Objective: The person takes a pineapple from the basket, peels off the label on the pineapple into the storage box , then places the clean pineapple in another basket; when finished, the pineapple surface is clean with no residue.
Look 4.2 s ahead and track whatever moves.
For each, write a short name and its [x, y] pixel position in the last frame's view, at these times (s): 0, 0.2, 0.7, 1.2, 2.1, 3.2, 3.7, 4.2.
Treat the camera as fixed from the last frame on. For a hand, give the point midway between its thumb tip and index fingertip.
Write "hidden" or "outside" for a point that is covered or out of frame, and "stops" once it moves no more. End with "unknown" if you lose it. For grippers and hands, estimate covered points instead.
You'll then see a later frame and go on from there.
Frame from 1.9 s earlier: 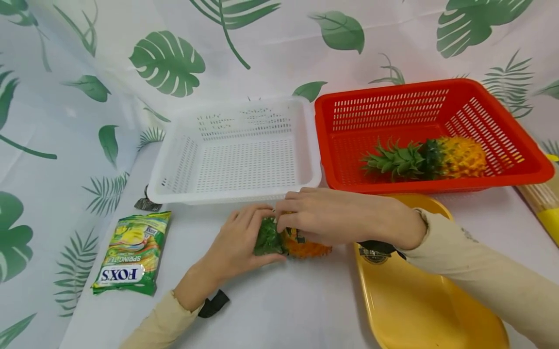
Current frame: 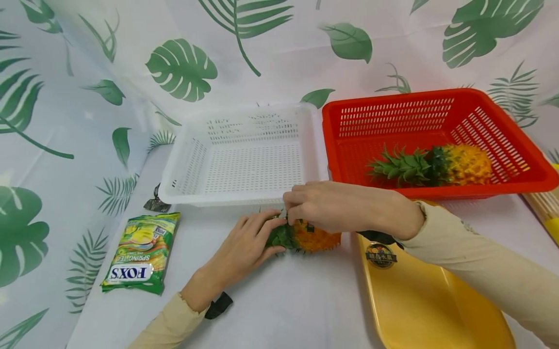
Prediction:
round black and gold label: [305, 225] [306, 223] [343, 231] [418, 258] [421, 283] stops
right hand: [307, 223] [310, 220] [355, 232] [424, 257] [417, 270] [406, 265] [334, 232] [318, 235]

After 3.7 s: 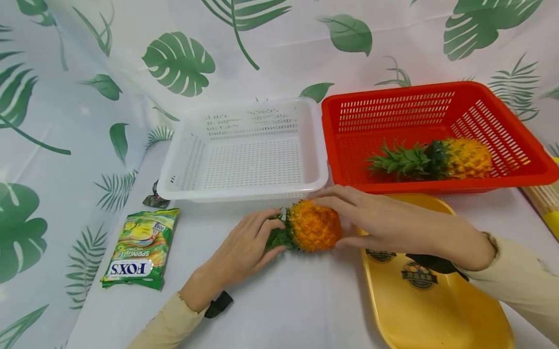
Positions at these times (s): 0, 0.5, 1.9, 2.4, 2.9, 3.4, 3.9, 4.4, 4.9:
orange pineapple: [300, 228] [301, 233] [306, 238] [354, 198] [438, 118] [441, 100] [415, 110] [416, 115] [413, 123]
left hand: [293, 237] [294, 239] [298, 246] [278, 224] [337, 222] [358, 192] [362, 177] stops
right hand: [333, 227] [318, 230] [323, 237] [374, 204] [468, 124] [466, 106] [441, 113] [440, 117] [438, 122]

